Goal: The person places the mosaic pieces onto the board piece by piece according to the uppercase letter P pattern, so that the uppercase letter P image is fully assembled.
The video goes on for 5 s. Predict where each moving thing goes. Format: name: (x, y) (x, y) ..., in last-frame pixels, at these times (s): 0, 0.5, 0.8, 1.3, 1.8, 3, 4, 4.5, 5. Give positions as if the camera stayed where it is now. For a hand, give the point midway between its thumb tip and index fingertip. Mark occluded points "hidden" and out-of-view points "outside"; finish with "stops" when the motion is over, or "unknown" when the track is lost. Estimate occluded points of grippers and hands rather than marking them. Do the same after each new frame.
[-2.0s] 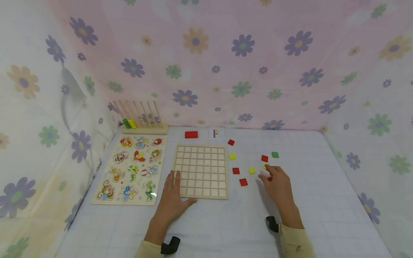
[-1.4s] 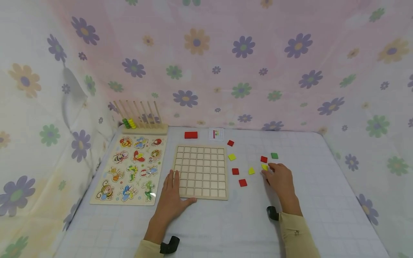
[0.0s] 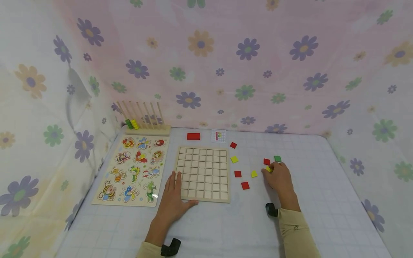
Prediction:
yellow square tile: (268, 169) (270, 170) (269, 170) (269, 169) (262, 163) (224, 155) (209, 156) stops
right hand: (271, 170) (273, 170) (273, 171) (272, 171) (264, 163) (225, 156) (211, 159) stops

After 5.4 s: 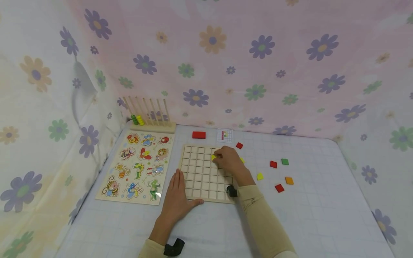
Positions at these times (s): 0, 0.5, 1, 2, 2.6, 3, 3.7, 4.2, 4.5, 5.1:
orange square tile: (289, 181) (289, 181) (289, 181) (289, 181) (290, 180) (290, 180) (290, 179) (285, 175) (278, 170) (255, 162)
right hand: (217, 158) (231, 157) (249, 161) (295, 182) (295, 182) (294, 183) (295, 183) (291, 179) (284, 174) (261, 166)

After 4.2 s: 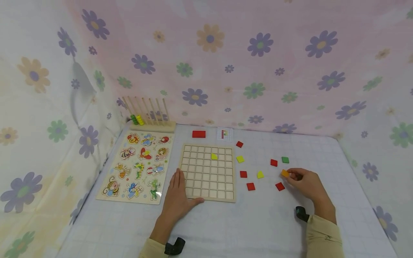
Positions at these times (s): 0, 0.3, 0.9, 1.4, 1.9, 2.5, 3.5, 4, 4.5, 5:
orange square tile: (285, 173) (279, 169) (255, 160) (237, 155) (219, 157) (211, 156) (207, 155) stops
right hand: (291, 177) (284, 172) (261, 164) (242, 159) (225, 159) (216, 158) (212, 157) stops

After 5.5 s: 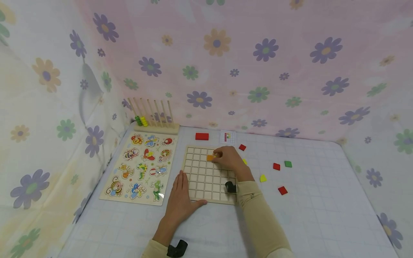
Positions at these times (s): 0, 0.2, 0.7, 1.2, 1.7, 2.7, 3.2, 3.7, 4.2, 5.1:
red square tile: (276, 166) (276, 166) (276, 166) (276, 166) (276, 166) (275, 167) (273, 167) (269, 165) (258, 161) (235, 160)
right hand: (216, 157) (221, 157) (247, 159) (275, 169) (284, 171) (283, 171) (280, 172) (275, 170) (265, 164) (242, 164)

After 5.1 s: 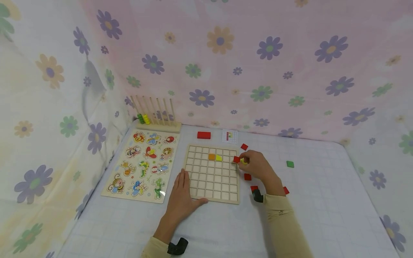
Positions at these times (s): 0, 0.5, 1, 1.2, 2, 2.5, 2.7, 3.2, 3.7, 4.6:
red square tile: (237, 159) (222, 158) (212, 158) (209, 158) (205, 156) stops
right hand: (244, 163) (229, 161) (217, 161) (215, 161) (212, 158) (210, 158) (210, 158) (208, 157) (207, 157) (225, 153)

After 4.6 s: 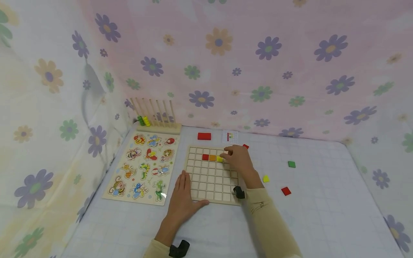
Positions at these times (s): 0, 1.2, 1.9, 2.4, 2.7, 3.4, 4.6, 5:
red square tile: (286, 191) (286, 191) (286, 190) (286, 189) (286, 188) (276, 180) (223, 166) (213, 163)
right hand: (226, 153) (288, 182) (290, 193) (291, 193) (290, 191) (280, 184) (229, 170) (217, 166)

